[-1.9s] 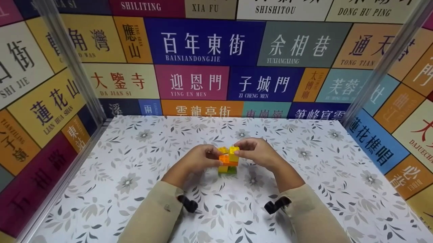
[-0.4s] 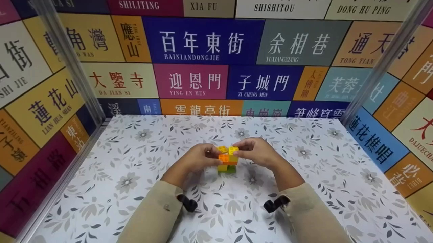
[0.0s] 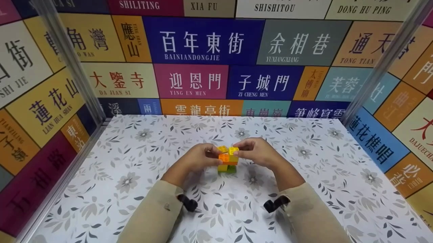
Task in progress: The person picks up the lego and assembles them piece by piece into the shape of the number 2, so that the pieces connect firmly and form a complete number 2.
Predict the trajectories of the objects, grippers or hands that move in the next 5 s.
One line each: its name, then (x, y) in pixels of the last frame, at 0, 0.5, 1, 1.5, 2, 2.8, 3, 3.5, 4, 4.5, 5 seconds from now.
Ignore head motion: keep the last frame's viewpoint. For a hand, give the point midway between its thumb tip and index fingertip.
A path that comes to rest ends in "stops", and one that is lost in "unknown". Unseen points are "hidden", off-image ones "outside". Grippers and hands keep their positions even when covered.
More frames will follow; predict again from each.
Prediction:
long flat yellow lego brick: (223, 149) (223, 149) (223, 149) (223, 149) (223, 149) (223, 149) (223, 149) (223, 149) (223, 148) (221, 147) (226, 141)
right hand: (238, 147) (238, 147) (238, 146) (238, 147) (237, 146) (234, 142) (232, 142) (230, 145) (228, 145) (231, 144) (237, 137)

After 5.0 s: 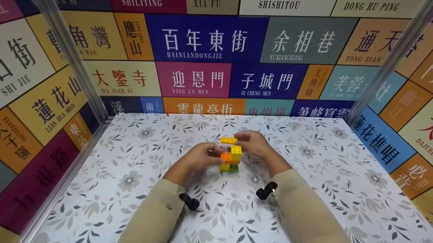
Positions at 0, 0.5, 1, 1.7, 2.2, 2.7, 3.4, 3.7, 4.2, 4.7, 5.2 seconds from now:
right hand: (239, 136) (242, 132) (242, 137) (241, 141) (241, 142) (240, 143) (241, 144) (240, 144) (240, 145) (240, 144) (242, 148)

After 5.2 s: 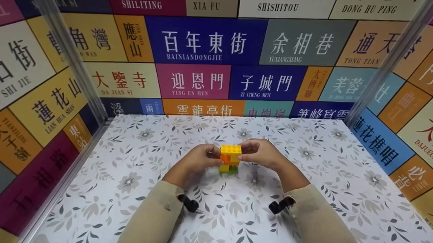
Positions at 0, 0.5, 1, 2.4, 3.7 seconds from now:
small yellow square lego brick: (235, 158) (235, 157) (235, 154) (234, 143) (233, 147)
long flat yellow lego brick: (231, 149) (231, 149) (231, 146) (229, 137) (229, 143)

